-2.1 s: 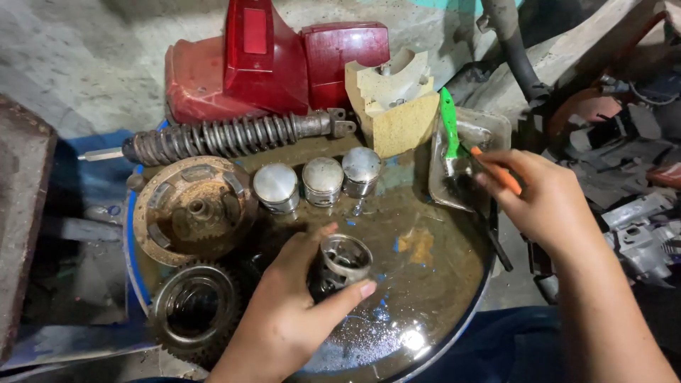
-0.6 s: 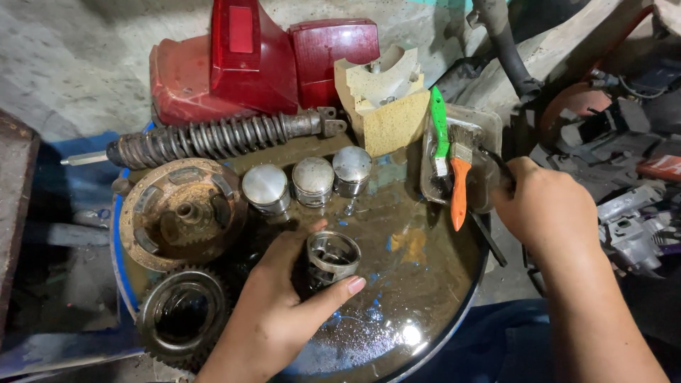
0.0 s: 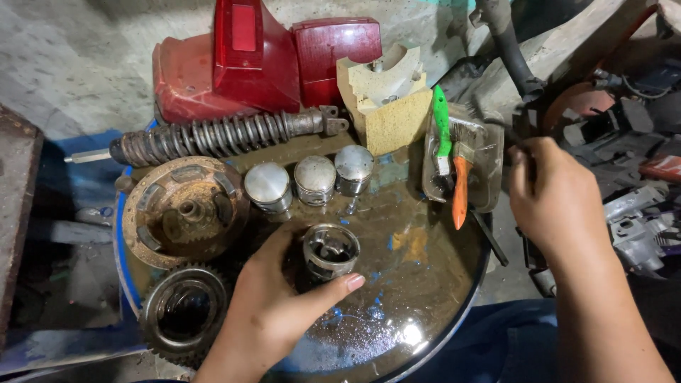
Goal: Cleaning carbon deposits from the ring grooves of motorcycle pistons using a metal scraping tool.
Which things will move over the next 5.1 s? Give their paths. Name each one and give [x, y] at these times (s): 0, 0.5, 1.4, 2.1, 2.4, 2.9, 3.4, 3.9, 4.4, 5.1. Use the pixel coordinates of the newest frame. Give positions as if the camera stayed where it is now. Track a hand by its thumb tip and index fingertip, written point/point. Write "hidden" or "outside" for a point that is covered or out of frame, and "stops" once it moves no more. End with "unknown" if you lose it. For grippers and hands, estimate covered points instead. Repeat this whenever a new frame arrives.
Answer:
metal piston: [329, 254] [333, 257] [341, 248] [363, 272] [364, 271] [356, 266] [352, 259] [357, 265] [351, 264] [340, 277]
black wire brush: [513, 137] [471, 157] [427, 247] [404, 258] [394, 263] [379, 270] [369, 262] [369, 262] [378, 270] [393, 280]
left hand: [356, 278]/[337, 237] [344, 273]/[329, 225] [337, 269]/[337, 221] [358, 274]/[365, 239] [357, 277]/[361, 237] [344, 287]/[355, 236] [340, 274]/[351, 231] [346, 277]/[356, 231] [352, 275]/[349, 234] [356, 273]/[338, 248]
right hand: [516, 160]/[520, 153] [480, 177]/[481, 171] [443, 267]/[427, 243] [385, 289]/[376, 271] [381, 286]/[370, 263] [393, 289]/[378, 266] [379, 285]/[370, 259] [378, 279]/[371, 260] [389, 286]/[372, 261] [400, 299]/[381, 273]

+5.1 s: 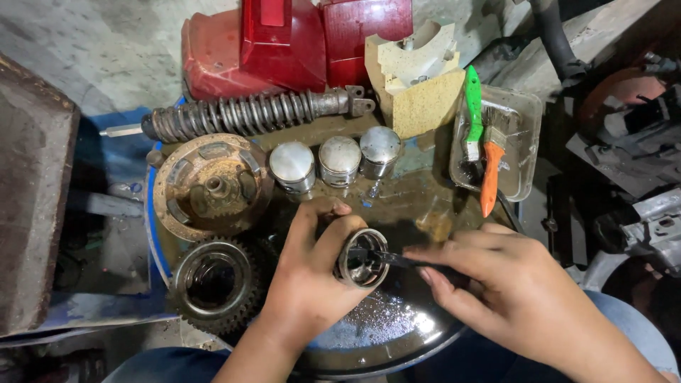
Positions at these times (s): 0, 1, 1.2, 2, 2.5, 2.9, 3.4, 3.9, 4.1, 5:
metal piston: [362, 259] [363, 268] [363, 267] [372, 271] [373, 263] [373, 258] [359, 250] [361, 249] [362, 244] [368, 237]
black wire brush: [417, 264] [418, 267] [433, 274] [430, 279] [429, 265] [423, 262] [411, 222] [412, 218] [397, 224] [413, 213]
left hand: [378, 256]/[362, 230] [370, 254]/[356, 235] [362, 249]/[355, 234] [370, 264]/[365, 238] [366, 266]/[366, 231] [372, 283]/[361, 232] [346, 267]/[337, 243] [354, 260]/[340, 242] [343, 249]/[341, 233] [340, 244]/[346, 234]
right hand: [424, 283]/[406, 257] [422, 260]/[391, 274] [461, 287]/[414, 268] [436, 274]/[402, 280] [449, 251]/[413, 264] [436, 248]/[405, 263] [445, 179]/[418, 214] [441, 176]/[423, 205] [420, 187]/[404, 213] [444, 182]/[426, 154]

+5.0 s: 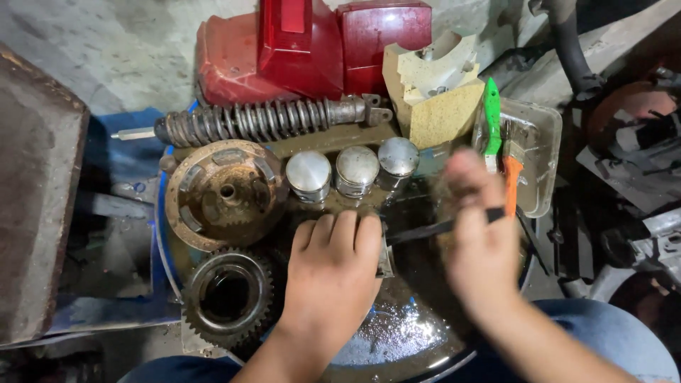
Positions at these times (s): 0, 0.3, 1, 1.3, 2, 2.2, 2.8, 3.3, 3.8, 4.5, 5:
metal piston: [384, 252] [387, 254] [385, 256] [384, 256] [383, 254] [381, 242] [386, 246] [388, 249] [395, 275] [364, 261] [370, 270]
black wire brush: [432, 230] [426, 235] [420, 237] [418, 236] [420, 235] [432, 228] [456, 225] [432, 243] [474, 257] [421, 245] [407, 260]
left hand: [353, 258]/[363, 249] [357, 246]/[368, 249] [368, 254]/[367, 248] [368, 242]/[366, 252] [366, 240]/[363, 250] [352, 243]/[368, 242] [344, 242]/[366, 244] [390, 269]/[370, 236] [409, 306]/[398, 262] [376, 278]/[361, 234] [370, 300]/[353, 261]
right hand: [465, 199]/[446, 169] [454, 218]/[438, 172] [447, 214]/[420, 180] [447, 209]/[419, 181] [453, 209]/[431, 171] [470, 194]/[452, 166] [502, 192]/[506, 143] [462, 214]/[446, 170] [513, 226]/[476, 181] [431, 249]/[438, 237] [415, 266]/[416, 247]

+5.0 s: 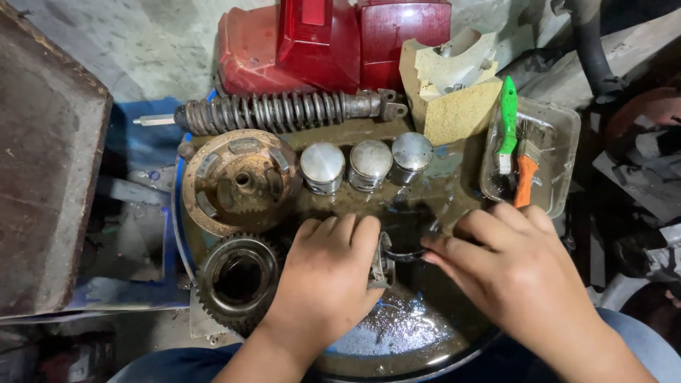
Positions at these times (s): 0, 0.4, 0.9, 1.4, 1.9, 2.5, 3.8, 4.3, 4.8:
metal piston: [381, 262] [380, 260] [376, 267] [385, 250] [383, 249] [387, 244] [384, 244] [380, 254] [389, 275]
black wire brush: [419, 253] [406, 261] [389, 269] [402, 248] [401, 247] [412, 242] [425, 241] [515, 190] [505, 201]
left hand: [379, 292]/[365, 252] [388, 286]/[371, 235] [380, 296]/[361, 254] [385, 280]/[368, 235] [383, 278]/[368, 232] [390, 256]/[370, 226] [395, 239]/[374, 225] [405, 255]/[376, 220] [398, 251]/[387, 241]
right hand: [427, 259]/[428, 241] [412, 268]/[423, 247] [396, 274]/[402, 258] [409, 254]/[421, 237] [409, 252]/[415, 235] [420, 243]/[430, 231] [427, 244]/[445, 234] [531, 190]/[533, 187] [517, 207]/[517, 194]

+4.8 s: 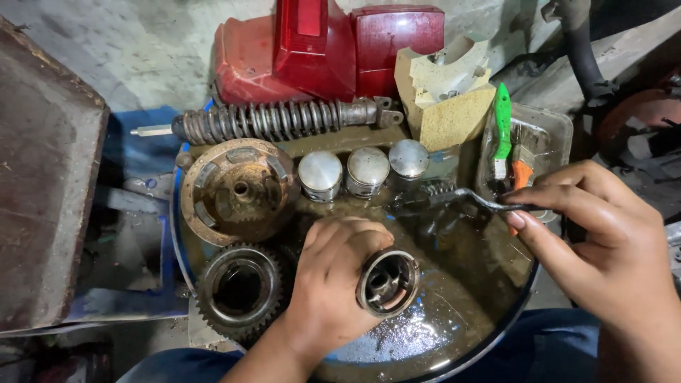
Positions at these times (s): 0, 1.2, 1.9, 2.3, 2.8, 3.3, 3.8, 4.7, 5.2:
metal piston: [387, 282] [389, 260] [398, 268] [391, 264] [394, 259] [392, 261] [397, 262] [394, 263] [391, 260]
black wire brush: [500, 206] [427, 263] [418, 274] [414, 276] [439, 255] [423, 264] [415, 264] [432, 257] [430, 253]
left hand: [396, 258]/[385, 248] [386, 267]/[382, 230] [381, 279]/[384, 250] [366, 275]/[376, 253] [390, 285]/[383, 243] [386, 286]/[381, 244] [375, 259]/[384, 249] [396, 278]/[381, 245] [386, 277]/[376, 242]
right hand: [511, 212]/[512, 200] [456, 264]/[435, 241] [436, 273]/[449, 273] [424, 282]/[432, 268] [457, 257]/[474, 273] [444, 266]/[445, 269] [421, 274]/[436, 267] [450, 242]/[483, 260] [456, 238]/[479, 272]

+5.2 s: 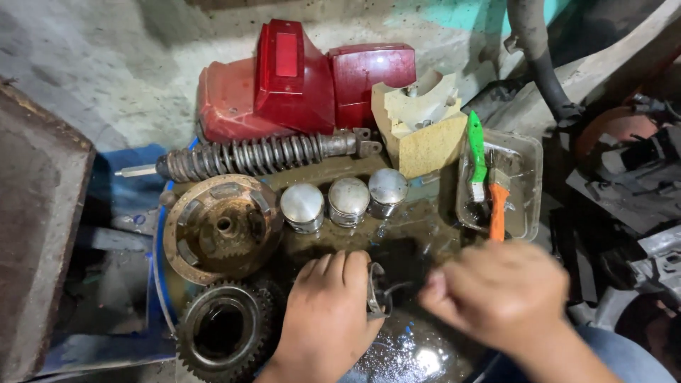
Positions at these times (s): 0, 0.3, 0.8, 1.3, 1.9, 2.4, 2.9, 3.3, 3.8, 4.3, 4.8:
black wire brush: [412, 283] [407, 284] [396, 290] [410, 278] [406, 285] [421, 304] [418, 287] [420, 286] [401, 299] [426, 284] [402, 296]
left hand: [375, 307]/[362, 273] [380, 312]/[368, 282] [389, 291]/[370, 280] [370, 300]/[362, 274] [363, 298]/[353, 276] [353, 288]/[364, 278] [354, 315]/[357, 273] [363, 314]/[358, 267] [356, 302]/[354, 281] [363, 317]/[360, 270] [360, 315]/[359, 283]
right hand: [435, 267]/[462, 301] [423, 273]/[445, 297] [407, 282]/[438, 303] [428, 265]/[456, 296] [416, 281]/[434, 299] [404, 306]/[419, 320] [427, 277]/[443, 308] [432, 273]/[454, 309] [409, 294]/[421, 320] [436, 268]/[465, 303] [409, 293]/[420, 318]

